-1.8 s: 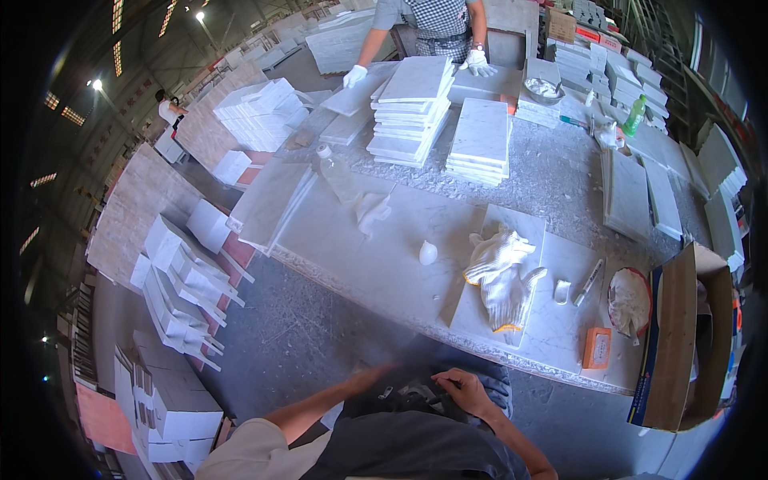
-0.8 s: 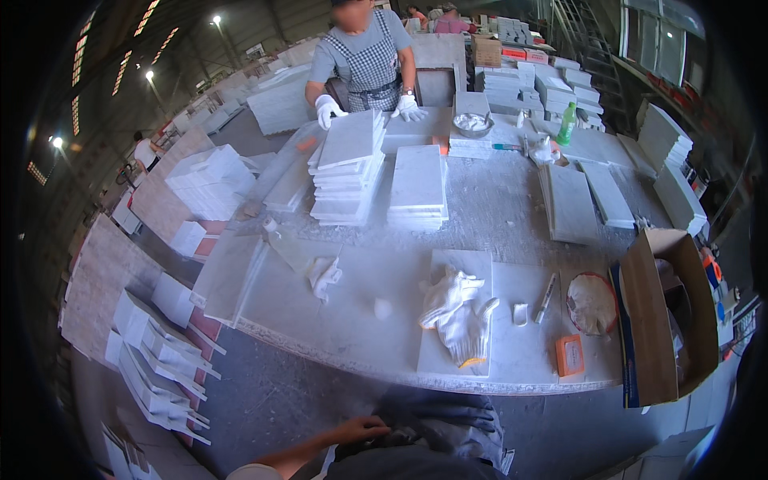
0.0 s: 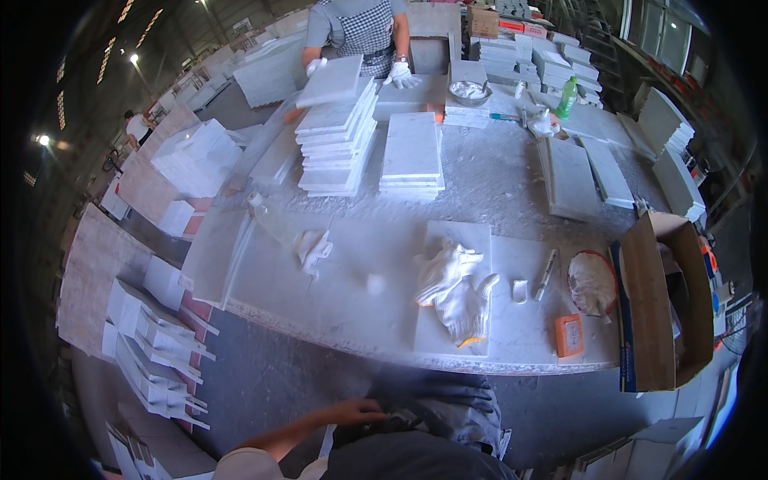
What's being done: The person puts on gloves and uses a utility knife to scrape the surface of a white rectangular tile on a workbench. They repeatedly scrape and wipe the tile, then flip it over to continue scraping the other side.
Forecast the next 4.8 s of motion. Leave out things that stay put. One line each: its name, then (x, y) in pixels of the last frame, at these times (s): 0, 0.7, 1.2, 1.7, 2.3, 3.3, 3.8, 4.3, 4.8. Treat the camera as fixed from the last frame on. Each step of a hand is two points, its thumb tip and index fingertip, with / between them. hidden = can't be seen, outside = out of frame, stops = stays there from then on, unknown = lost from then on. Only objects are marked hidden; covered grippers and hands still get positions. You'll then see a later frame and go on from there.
white knit glove with yellow cuff: (464, 316) (464, 316) (464, 316) (464, 316) (472, 306) (520, 315) (555, 317) (590, 317) (625, 316)
left hand: (381, 418)/(381, 420) (350, 437)/(360, 433) (340, 465)/(347, 459) (352, 386)/(351, 384) (472, 334)/(473, 315) (514, 343)/(510, 313) (613, 338)/(613, 329) (666, 342)/(667, 331) (617, 326)/(620, 314)
right hand: (461, 423)/(460, 427) (459, 432)/(458, 434) (495, 478)/(490, 478) (508, 389)/(506, 386) (480, 342)/(497, 323) (520, 334)/(528, 322) (620, 338)/(633, 326) (661, 350)/(668, 338) (616, 347)/(624, 327)

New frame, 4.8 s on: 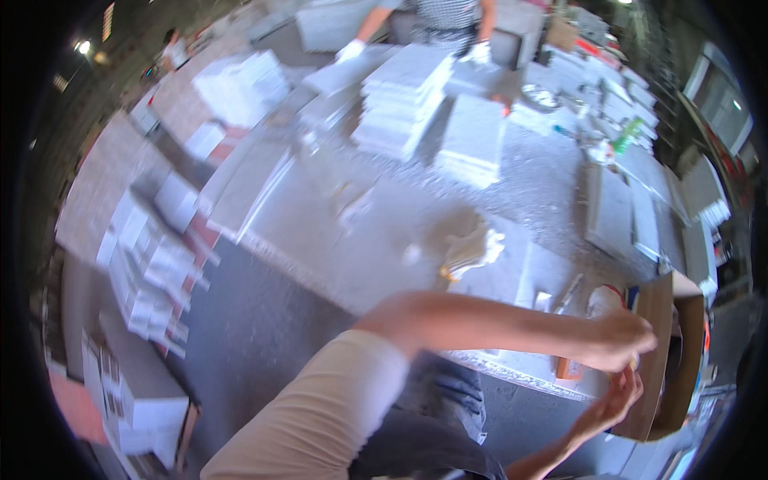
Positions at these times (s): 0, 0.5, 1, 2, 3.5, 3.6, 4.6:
white knit glove with yellow cuff: (632, 358) (534, 346) (512, 331) (507, 324) (506, 305) (506, 305) (518, 305)
left hand: (623, 365)/(629, 354) (526, 354)/(531, 344) (499, 334)/(505, 320) (503, 352)/(517, 347) (507, 367)/(509, 364) (507, 367)/(508, 364) (513, 350)/(515, 346)

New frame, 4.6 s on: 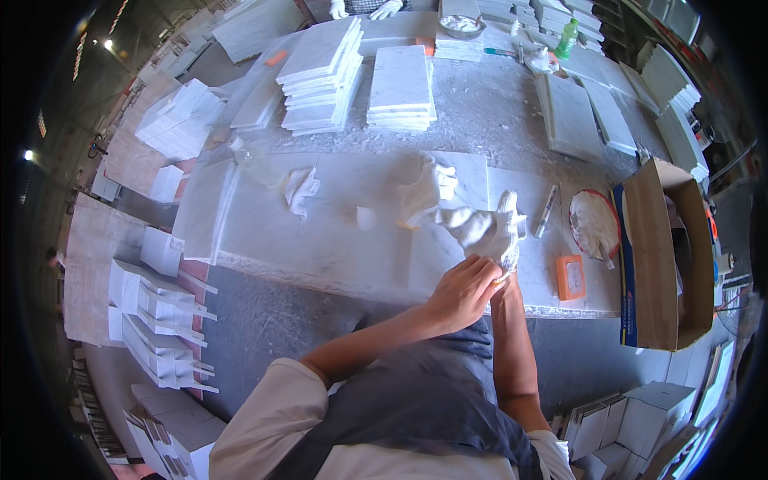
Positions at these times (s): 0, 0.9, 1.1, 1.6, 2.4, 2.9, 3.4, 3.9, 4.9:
white knit glove with yellow cuff: (493, 235) (477, 210) (496, 211) (486, 216) (502, 256) (484, 279) (487, 282) (483, 284) (482, 299)
white knit glove with yellow cuff: (426, 192) (426, 192) (426, 192) (426, 192) (426, 192) (442, 198) (464, 224) (443, 235) (461, 235)
left hand: (496, 285)/(495, 280) (498, 283)/(493, 279) (500, 277)/(494, 272) (505, 267)/(503, 247) (484, 246)/(486, 231) (433, 223)/(433, 200) (447, 257)/(433, 229) (434, 238)/(427, 233) (449, 245)/(445, 239)
right hand: (473, 211)/(471, 198) (445, 214)/(447, 193) (453, 201)/(458, 179) (457, 220)/(466, 194) (478, 232)/(486, 215) (460, 252)/(478, 228) (479, 245)/(467, 231) (469, 252)/(459, 234) (463, 272)/(464, 264)

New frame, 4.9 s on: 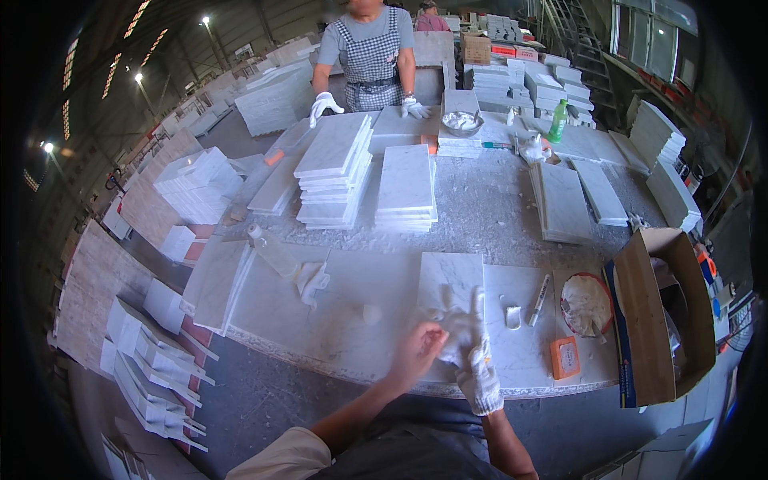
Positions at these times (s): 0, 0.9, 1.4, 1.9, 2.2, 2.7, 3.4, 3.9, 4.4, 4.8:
white knit glove with yellow cuff: (480, 384) (477, 386) (481, 389) (486, 390) (490, 390) (478, 400) (493, 396) (492, 401) (493, 402) (481, 409)
white knit glove with yellow cuff: (460, 328) (452, 324) (455, 329) (451, 338) (452, 341) (454, 338) (508, 334) (502, 337) (500, 333) (494, 340)
left hand: (447, 338)/(443, 333) (451, 356)/(452, 347) (450, 361)/(455, 346) (463, 388)/(472, 375) (449, 385)/(457, 372) (447, 372)/(450, 364) (486, 337)/(490, 332) (499, 342)/(507, 338) (510, 334)/(516, 326) (492, 346)/(502, 340)
right hand: (462, 360)/(463, 353) (456, 361)/(452, 362) (454, 367)/(463, 363) (461, 371)/(462, 365) (463, 368)/(460, 369) (447, 376)/(452, 379) (465, 372)/(473, 380) (462, 380)/(473, 386) (460, 382)/(470, 385) (446, 393)/(452, 392)

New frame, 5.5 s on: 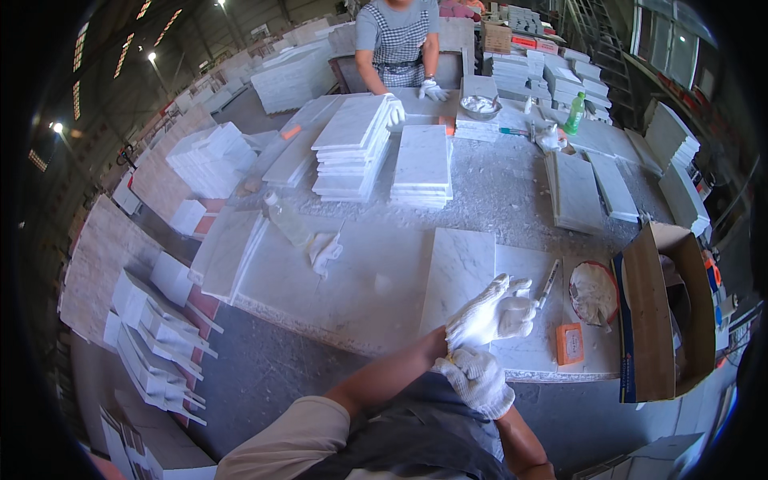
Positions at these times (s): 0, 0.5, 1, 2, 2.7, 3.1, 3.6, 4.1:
white knit glove with yellow cuff: (478, 382) (470, 384) (468, 385) (503, 351) (502, 351) (504, 351) (513, 348) (522, 351)
white knit glove with yellow cuff: (490, 316) (480, 305) (471, 311) (466, 248) (467, 249) (466, 263) (455, 342) (476, 275)
left hand: (496, 275)/(527, 282) (487, 271)/(522, 276) (501, 291)/(503, 296) (494, 246)/(487, 225) (494, 245)/(485, 227) (493, 262)/(489, 238) (485, 355)/(487, 323) (507, 284)/(507, 258)
right hand: (441, 364)/(451, 365) (430, 368)/(440, 366) (435, 372)/(435, 369) (490, 329)/(497, 319) (493, 328)/(495, 318) (494, 325)/(498, 316) (509, 323)/(513, 310) (513, 329)/(518, 314)

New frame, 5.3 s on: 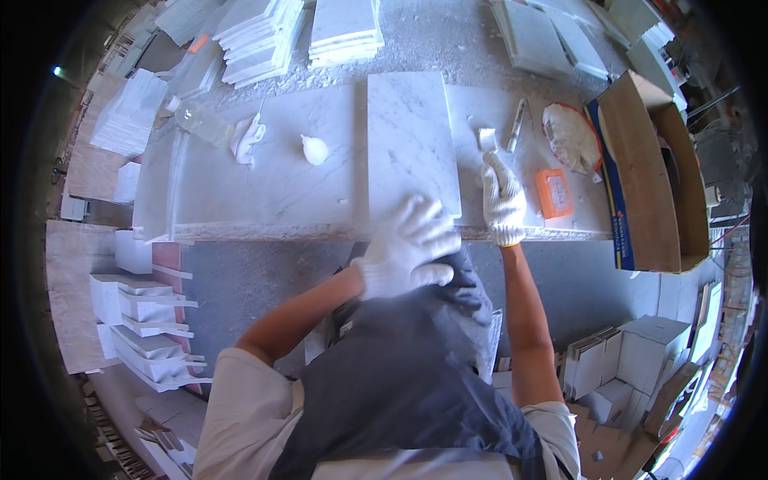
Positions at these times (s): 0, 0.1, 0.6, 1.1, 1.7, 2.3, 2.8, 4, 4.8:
white knit glove with yellow cuff: (408, 248) (402, 258) (395, 110) (411, 201) (379, 178) (421, 156) (395, 255) (425, 288) (423, 293)
left hand: (446, 266)/(450, 231) (443, 251)/(452, 237) (433, 112)/(424, 86) (447, 223)/(454, 181) (420, 174)/(408, 138) (461, 171)/(455, 129) (434, 258)/(437, 240) (463, 303)/(469, 281) (458, 307)/(462, 288)

